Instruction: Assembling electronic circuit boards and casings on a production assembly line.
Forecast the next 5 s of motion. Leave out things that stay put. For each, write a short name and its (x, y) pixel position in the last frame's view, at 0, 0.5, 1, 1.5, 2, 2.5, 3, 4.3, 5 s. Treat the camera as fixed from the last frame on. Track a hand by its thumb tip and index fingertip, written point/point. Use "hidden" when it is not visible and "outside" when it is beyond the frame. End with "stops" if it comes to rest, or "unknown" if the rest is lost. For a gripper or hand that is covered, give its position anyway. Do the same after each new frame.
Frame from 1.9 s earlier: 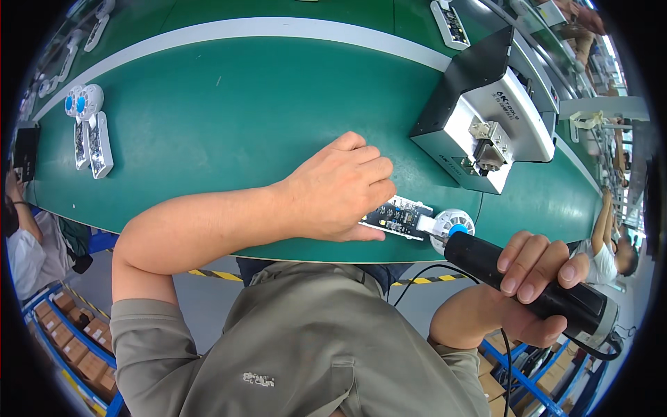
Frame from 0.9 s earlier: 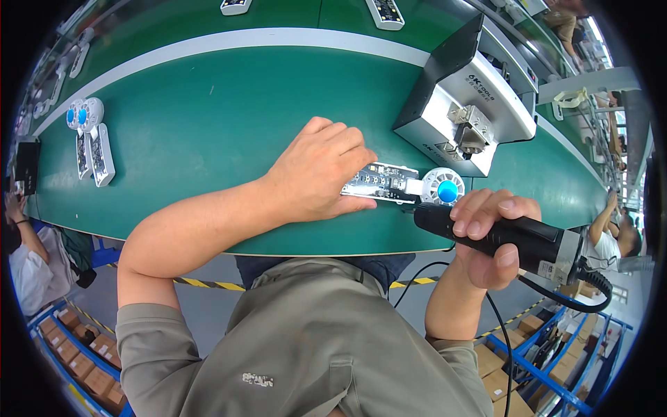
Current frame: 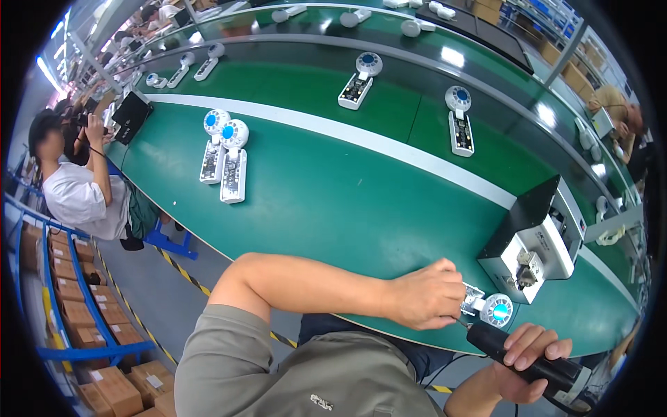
black electric screwdriver: (526, 360) (521, 360) (526, 362) (541, 347) (543, 350) (543, 347) (544, 348) (535, 330) (536, 332)
left hand: (449, 317)/(451, 313) (449, 312)/(451, 311) (450, 311)/(454, 307) (442, 307)/(465, 284) (441, 300)/(462, 275) (440, 299)/(463, 274) (439, 301)/(459, 275) stops
right hand: (534, 389)/(552, 349) (523, 388)/(544, 346) (528, 388)/(549, 346) (552, 364)/(563, 330) (556, 367)/(567, 331) (555, 362)/(566, 329) (554, 363)/(567, 330) (537, 351)/(552, 307) (543, 358)/(554, 321)

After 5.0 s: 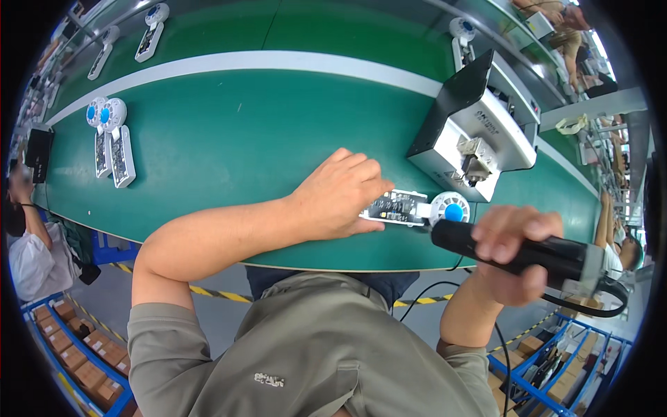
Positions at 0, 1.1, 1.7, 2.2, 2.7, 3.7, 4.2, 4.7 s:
black electric screwdriver: (515, 251) (507, 227) (483, 205) (566, 251) (565, 219) (563, 227) (533, 239) (477, 250)
white handheld fan with exposed circuit board: (411, 208) (409, 229) (398, 228) (415, 233) (421, 236) (415, 234) (412, 233) (389, 225)
left hand: (375, 219)/(390, 188) (373, 232)/(378, 198) stops
right hand: (532, 287)/(537, 234) (536, 247)/(532, 183) (481, 213)/(470, 164) (601, 273)/(606, 226) (580, 225)/(575, 179) (587, 245)/(585, 202) (565, 260)/(558, 207) (481, 288)/(485, 214)

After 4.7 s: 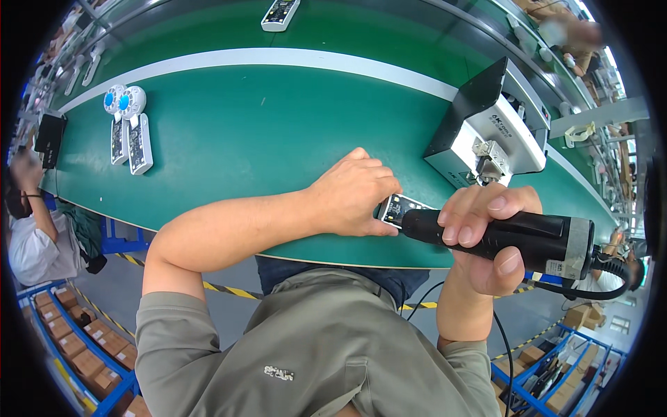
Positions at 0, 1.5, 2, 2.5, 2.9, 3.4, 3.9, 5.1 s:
black electric screwdriver: (496, 236) (510, 239) (517, 233) (584, 231) (574, 213) (532, 215) (528, 212) (534, 247)
white handheld fan with exposed circuit board: (413, 216) outside stops
white handheld fan with exposed circuit board: (280, 11) outside outside (465, 233) (456, 219) (450, 218) (445, 217) hidden
left hand: (389, 227)/(393, 195) (253, 8)/(231, 0) (258, 18)/(248, 3) (406, 227)/(425, 200) (402, 226)/(412, 195) unknown
right hand: (500, 270)/(502, 202) (513, 235)/(514, 209) (515, 230)/(515, 204) (593, 242)/(598, 209) (573, 217)/(574, 180) (540, 226)/(534, 185) (529, 221)/(523, 182) (546, 273)/(546, 216)

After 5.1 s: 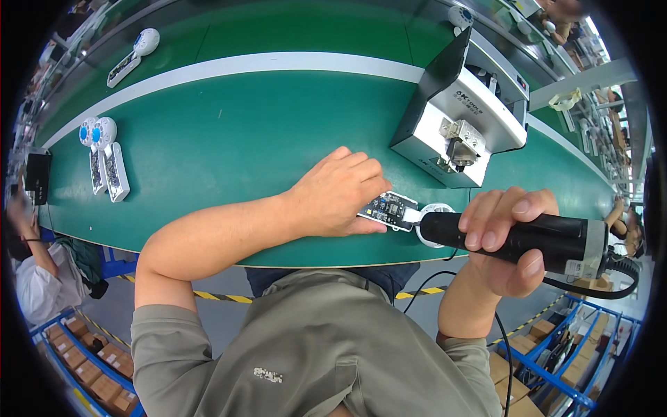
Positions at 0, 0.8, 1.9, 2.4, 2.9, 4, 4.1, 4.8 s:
black electric screwdriver: (513, 239) (494, 244) (505, 212) (480, 193) (484, 189) (479, 233) (470, 230) (476, 262)
white handheld fan with exposed circuit board: hidden (401, 213) (406, 220) (399, 219) (401, 217) (392, 214) stops
right hand: (529, 267)/(525, 201) (491, 277)/(488, 227) (523, 225)/(515, 163) (483, 205)/(478, 148) (504, 201)/(485, 148) (502, 267)/(492, 190) (487, 258)/(470, 188) (471, 295)/(483, 231)

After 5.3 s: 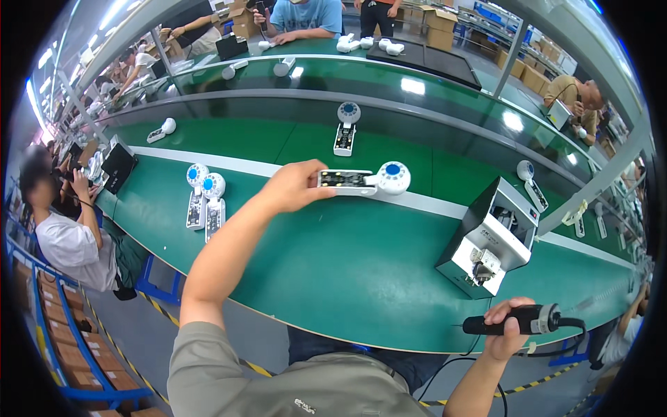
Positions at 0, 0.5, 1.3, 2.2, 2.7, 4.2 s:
black electric screwdriver: (509, 321) (504, 317) (509, 318) (509, 311) (555, 299) (508, 271)
white handheld fan with exposed circuit board: (364, 180) (410, 163) (358, 152) stops
white handheld fan with exposed circuit board: (215, 204) (215, 204) (218, 204) (392, 289) (427, 290) (440, 300)
left hand: (327, 195)/(322, 179) (378, 170)/(374, 152) (223, 207)/(214, 179) (379, 301)/(390, 282) (417, 303)/(427, 287) (426, 304)/(437, 290)
right hand: (512, 320)/(516, 300) (500, 312)/(506, 296) (500, 315)/(507, 297) (502, 306)/(505, 289) (573, 307)/(570, 279) (496, 278)/(495, 261)

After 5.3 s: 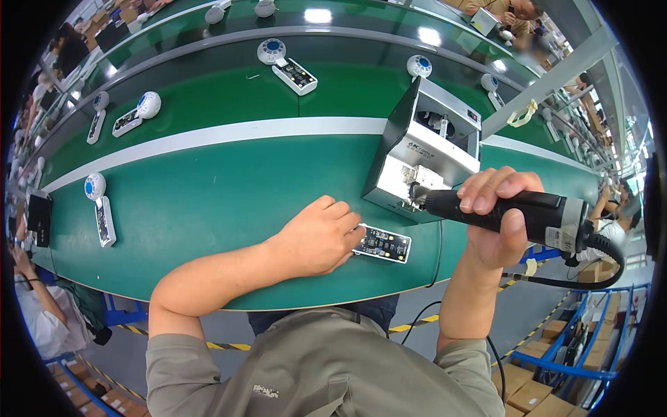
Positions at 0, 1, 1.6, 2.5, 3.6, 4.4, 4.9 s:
black electric screwdriver: (505, 213) (481, 222) (475, 214) (507, 186) (509, 175) (509, 175) (496, 167)
white handheld fan with exposed circuit board: (365, 239) (364, 238) (374, 223) (388, 217) (406, 212) stops
left hand: (346, 249)/(357, 230) (348, 244)/(352, 229) (360, 233)/(366, 216) (374, 225)/(382, 209) (388, 221)/(396, 205) unknown
right hand: (517, 221)/(505, 186) (484, 225)/(476, 201) (481, 215)/(475, 192) (519, 193)/(512, 170) (520, 178)/(513, 156) (525, 179)/(515, 156) (512, 167)/(499, 146)

